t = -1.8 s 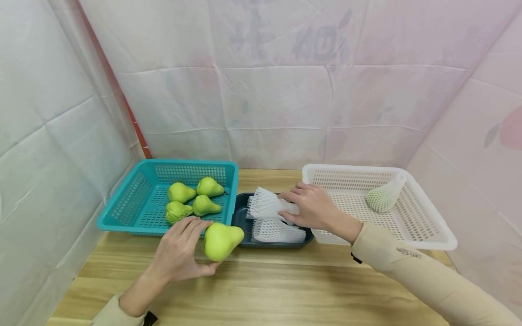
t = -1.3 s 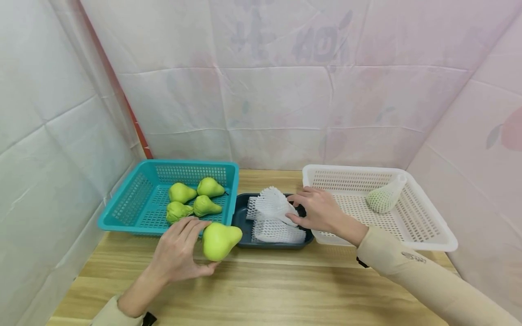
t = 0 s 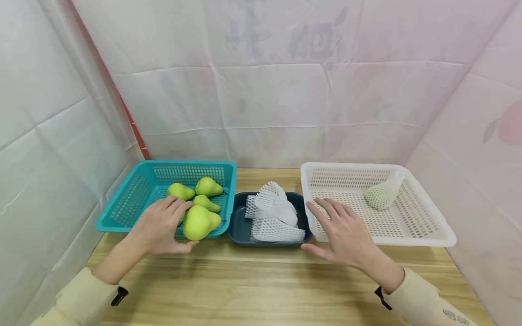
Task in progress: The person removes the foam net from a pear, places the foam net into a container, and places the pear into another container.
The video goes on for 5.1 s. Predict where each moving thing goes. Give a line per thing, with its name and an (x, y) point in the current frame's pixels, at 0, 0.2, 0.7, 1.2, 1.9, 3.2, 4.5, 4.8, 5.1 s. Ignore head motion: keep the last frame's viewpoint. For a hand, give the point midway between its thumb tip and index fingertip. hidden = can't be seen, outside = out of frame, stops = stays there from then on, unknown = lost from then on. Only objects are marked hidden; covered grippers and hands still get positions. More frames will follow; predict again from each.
smooth green pear: (200, 223) (197, 218) (198, 209) (200, 208) (206, 213) (205, 219) stops
left hand: (199, 226) (195, 222) (199, 213) (204, 210) (210, 215) (206, 213) (219, 224) (220, 229) (222, 236)
right hand: (314, 226) (316, 230) (321, 233) (321, 232) (320, 231) (331, 224) (381, 201) (397, 192) (410, 187)

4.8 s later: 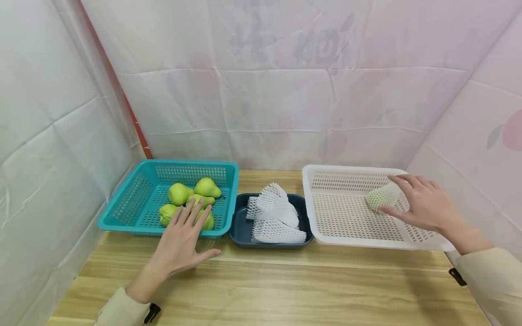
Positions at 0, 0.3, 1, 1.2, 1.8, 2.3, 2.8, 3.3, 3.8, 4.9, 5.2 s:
wrinkled green pear: (380, 199) (380, 199) (380, 199) (380, 199) (380, 198) (377, 197) (373, 195) (370, 195) stops
white foam net: (385, 197) (385, 197) (385, 197) (385, 197) (384, 194) (380, 193) (375, 191) (369, 190) (365, 192) (362, 193) (362, 188)
left hand: (222, 230) (223, 236) stops
right hand: (397, 195) (411, 191) (413, 192) (413, 193) (406, 196) (400, 194) (390, 194) (383, 195) stops

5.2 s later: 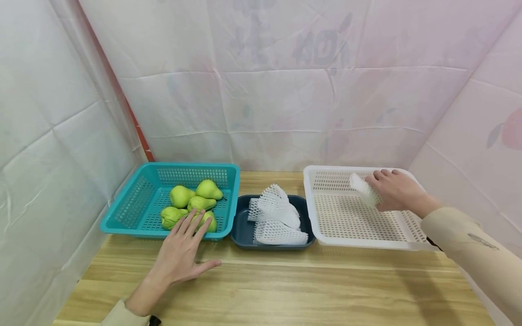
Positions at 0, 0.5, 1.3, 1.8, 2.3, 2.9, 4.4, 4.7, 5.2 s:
wrinkled green pear: (369, 194) (364, 194) (349, 199) (336, 211) (323, 219) (303, 233) (280, 279) stops
white foam net: (364, 188) (360, 189) (349, 196) (336, 207) (323, 217) (303, 231) (279, 276) stops
left hand: (223, 241) (223, 242) (229, 235) (238, 228) (243, 224) (252, 227) (253, 234) stops
right hand: (385, 196) (377, 197) (364, 203) (352, 215) (336, 220) (317, 237) (292, 282) stops

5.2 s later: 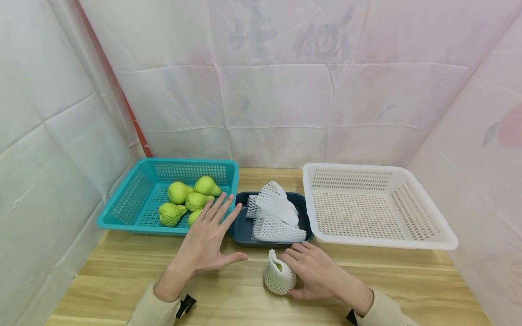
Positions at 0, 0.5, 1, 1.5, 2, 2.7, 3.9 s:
wrinkled green pear: (280, 276) (276, 264) (273, 253) (268, 252) (262, 252) (256, 245) (259, 247)
white foam net: (279, 273) (277, 262) (279, 252) (276, 252) (273, 253) (267, 245) (270, 248)
left hand: (252, 232) (254, 235) (268, 246) (277, 255) (273, 257) (264, 248) (266, 250)
right hand: (292, 279) (291, 270) (287, 258) (282, 256) (279, 258) (295, 253) (278, 240)

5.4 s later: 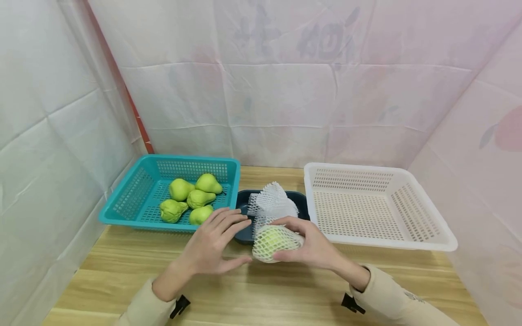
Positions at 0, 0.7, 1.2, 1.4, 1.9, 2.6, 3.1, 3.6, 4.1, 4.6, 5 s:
wrinkled green pear: (272, 244) (270, 246) (270, 247) (267, 247) (265, 248) (261, 246) (258, 245) (246, 241) (229, 236) (220, 233) (218, 231)
white foam net: (277, 244) (275, 246) (275, 247) (273, 247) (272, 248) (273, 247) (265, 246) (266, 238) (270, 223) (270, 202) (269, 202)
left hand: (260, 245) (260, 252) (262, 251) (266, 252) (267, 254) (262, 254) (261, 253) (249, 246) (231, 241) (221, 237) (220, 236)
right hand: (279, 243) (278, 244) (277, 246) (276, 247) (276, 248) (281, 250) (282, 250) (287, 242) (288, 223) (292, 207) (293, 207)

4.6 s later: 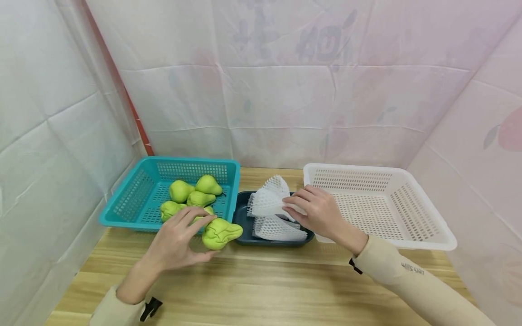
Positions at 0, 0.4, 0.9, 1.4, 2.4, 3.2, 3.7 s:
wrinkled green pear: (220, 234) (219, 232) (218, 232) (215, 230) (203, 202) (210, 196) (213, 198)
left hand: (221, 238) (220, 237) (221, 237) (218, 235) (205, 206) (217, 200) (219, 201)
right hand: (292, 207) (293, 207) (296, 218) (296, 218) (316, 224) (324, 232) (324, 233)

